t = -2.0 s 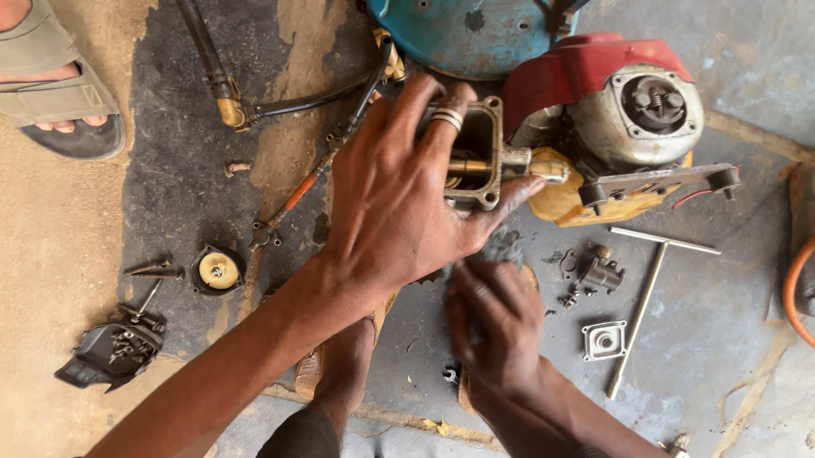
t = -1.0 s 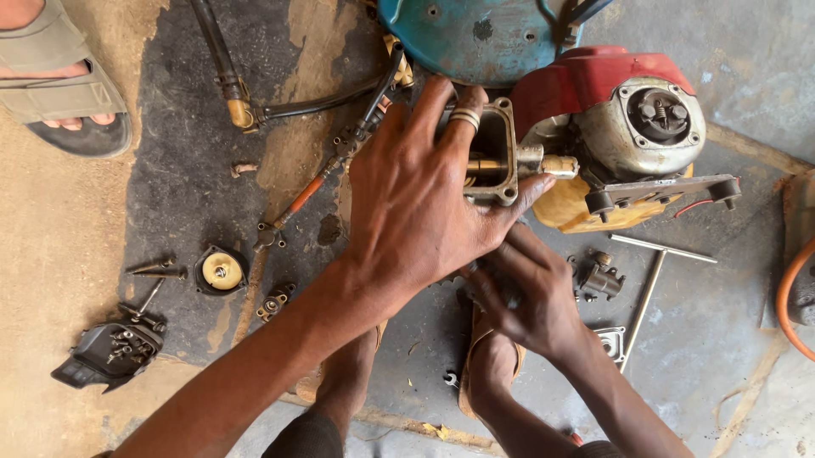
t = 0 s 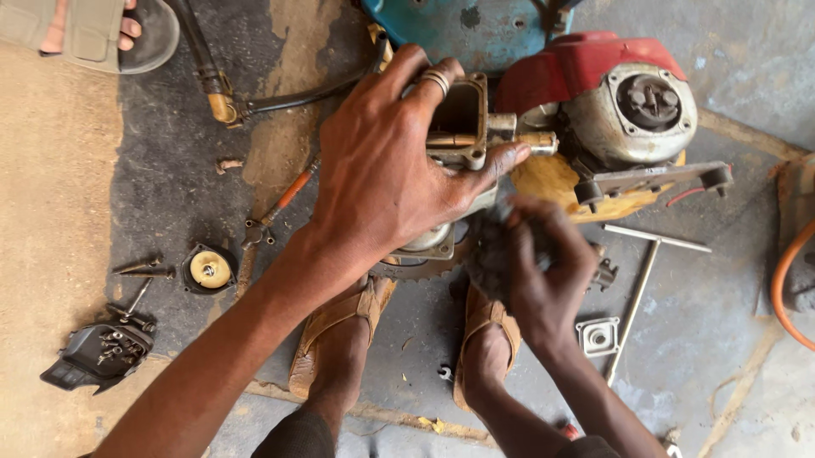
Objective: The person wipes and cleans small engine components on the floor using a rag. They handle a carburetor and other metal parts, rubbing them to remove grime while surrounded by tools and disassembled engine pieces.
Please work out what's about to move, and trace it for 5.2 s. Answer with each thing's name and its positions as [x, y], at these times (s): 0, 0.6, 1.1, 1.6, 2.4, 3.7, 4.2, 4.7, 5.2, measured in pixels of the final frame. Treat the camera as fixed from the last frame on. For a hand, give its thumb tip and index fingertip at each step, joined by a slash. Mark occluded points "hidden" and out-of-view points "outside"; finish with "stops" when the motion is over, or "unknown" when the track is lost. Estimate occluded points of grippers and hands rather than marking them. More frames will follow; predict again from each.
dirty dark grey rag: [499, 252] [483, 240] [506, 283] [498, 231] [477, 242] [476, 249] [487, 252] [464, 256] [479, 260]
left hand: [519, 160]/[441, 66] [517, 156]/[444, 64] [513, 160]/[440, 71] [520, 170]/[445, 73] [524, 164]/[450, 73] [521, 157]/[450, 73] [529, 163]/[458, 78] [519, 154]/[449, 74] [519, 163]/[447, 75]
right hand: [518, 221]/[506, 210] [466, 226]/[469, 226] [505, 285]/[496, 269] [467, 245]/[463, 246] [451, 271]/[442, 257] [461, 294]/[446, 230] [460, 291]/[459, 224] [456, 298]/[451, 224] [467, 274]/[470, 232]

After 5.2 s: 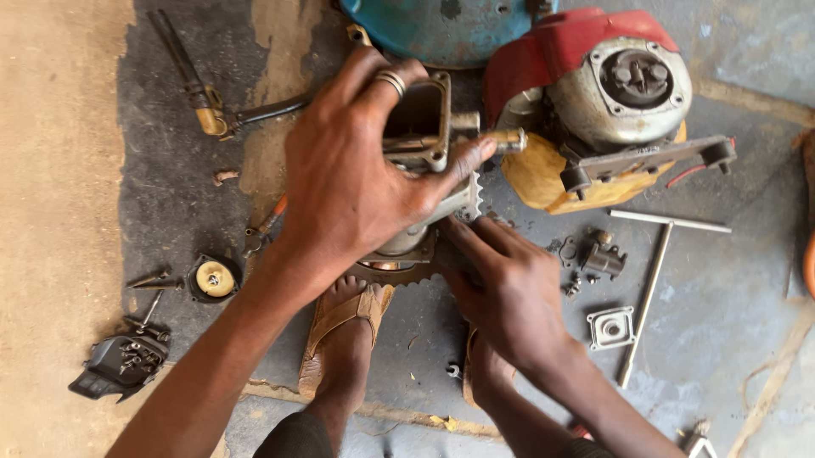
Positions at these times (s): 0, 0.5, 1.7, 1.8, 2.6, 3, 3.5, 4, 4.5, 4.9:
metal pump housing with brass shaft: [413, 163] [412, 160] [393, 171] stops
dirty dark grey rag: [461, 254] [470, 240] [471, 258] stops
left hand: [483, 153]/[406, 70] [483, 175]/[433, 64] [374, 256]/[365, 233] [370, 253]/[361, 231] [386, 262]/[372, 243] [367, 259]/[370, 236] [387, 278]/[396, 247] [396, 262]/[395, 234] [390, 253]/[389, 232] [397, 254]/[389, 228]
right hand: [450, 270]/[450, 227] [487, 256]/[475, 213] [449, 263]/[446, 236] stops

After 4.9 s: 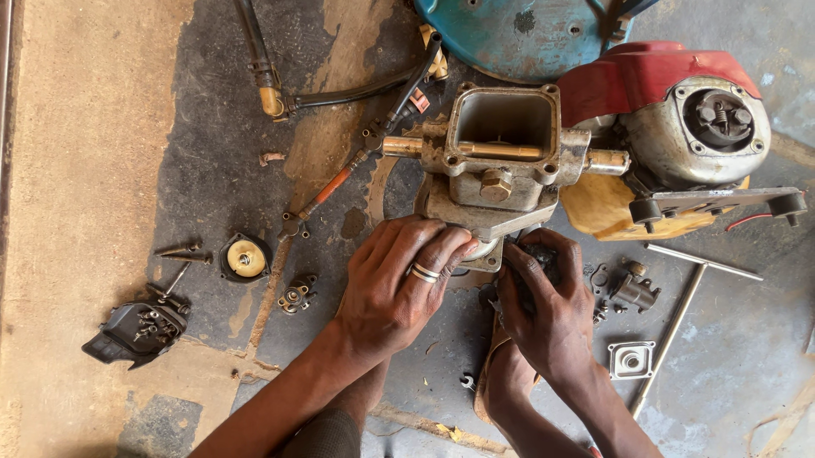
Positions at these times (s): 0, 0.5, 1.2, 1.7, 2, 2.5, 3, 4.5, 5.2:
thin small pick: hidden hidden hidden [449, 241] [445, 240] [437, 239] [430, 237] hidden hidden
left hand: [461, 257]/[462, 230] [454, 244]/[462, 224] [443, 248]/[455, 233] [431, 252]/[438, 234] [420, 262]/[431, 252] [440, 250]/[455, 230] [408, 247]/[421, 235] [445, 245]/[418, 208] [432, 240]/[424, 227]

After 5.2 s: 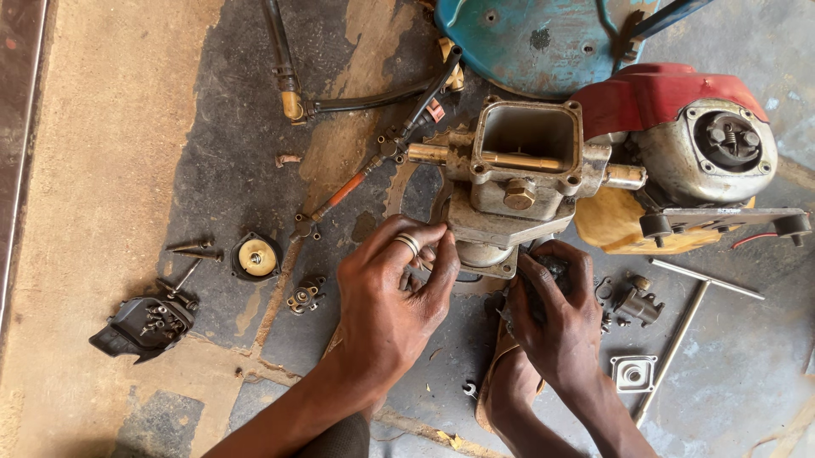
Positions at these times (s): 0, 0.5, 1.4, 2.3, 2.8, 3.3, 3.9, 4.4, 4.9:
dirty dark grey rag: [546, 277] [547, 277] [545, 279] [545, 282] [519, 264] [513, 271] [551, 286] stops
left hand: [449, 244]/[442, 231] [445, 243]/[442, 225] [431, 269]/[433, 276] [413, 245]/[405, 228] unknown
right hand: [518, 285]/[521, 257] [518, 285]/[521, 258] [518, 286]/[521, 259] [517, 290]/[518, 266] [499, 256]/[503, 250] [495, 268]/[503, 255] [519, 291]/[524, 265] stops

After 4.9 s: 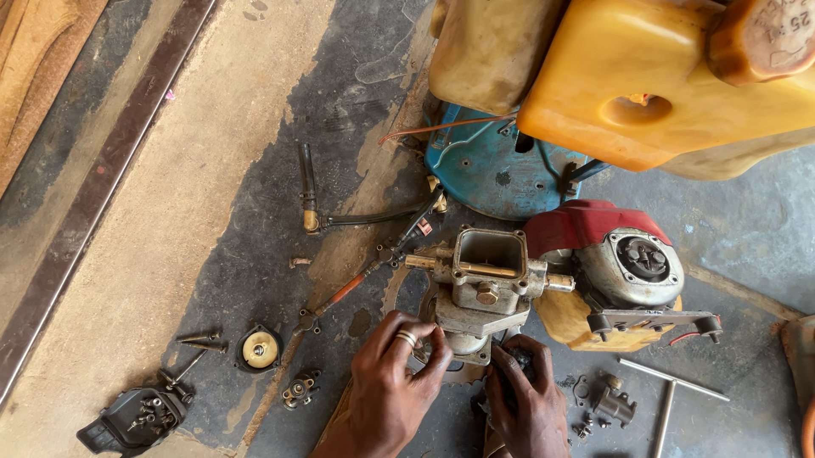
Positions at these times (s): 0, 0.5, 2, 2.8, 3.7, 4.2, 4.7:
dirty dark grey rag: [516, 366] [513, 365] [513, 363] [514, 366] [555, 321] [565, 282] [563, 286]
left hand: [442, 336]/[432, 331] [437, 334]/[427, 327] [441, 356]/[456, 327] [411, 327]/[401, 321] [513, 344]/[512, 221] [508, 337]/[509, 226] [509, 336]/[509, 225]
right hand: [491, 376]/[494, 348] [490, 376]/[492, 348] [489, 374]/[490, 345] [490, 375]/[491, 349] [541, 289]/[546, 269] [530, 289]/[544, 244] [536, 286]/[538, 259]

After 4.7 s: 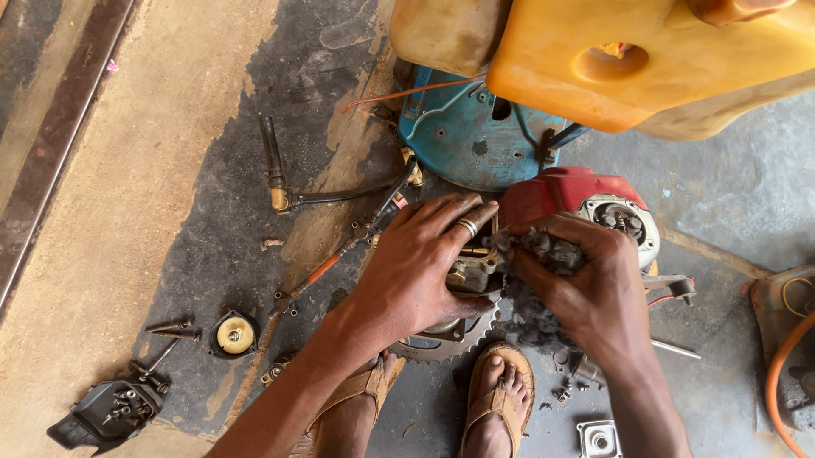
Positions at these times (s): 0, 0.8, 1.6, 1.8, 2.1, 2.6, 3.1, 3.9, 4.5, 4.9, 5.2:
metal pump housing with brass shaft: [463, 265] [462, 267] [477, 273] [480, 275] [473, 273] [475, 274] [483, 276] [482, 276] [480, 273] [488, 277] [493, 279]
dirty dark grey rag: [545, 261] [537, 253] [708, 303] [559, 269] [557, 254] [638, 333] [554, 316] [562, 271] [656, 329] [560, 282] [576, 288]
left hand: [490, 314]/[489, 197] [488, 314]/[489, 197] [500, 316]/[504, 208] [496, 320]/[501, 213] [496, 322]/[502, 207] [495, 317]/[507, 212] [496, 328]/[511, 220] [497, 328]/[509, 215] [501, 318]/[508, 213] [501, 328]/[514, 218] [504, 329]/[518, 221]
right hand: [517, 262]/[520, 232] [534, 230]/[532, 226] [762, 288]/[732, 263] [547, 241]/[556, 234] [536, 227]/[539, 219] [623, 282]/[637, 272] [525, 296]/[530, 293] [546, 244]/[548, 259] [616, 323]/[636, 309] [551, 301]/[561, 260] [552, 288]/[571, 271]

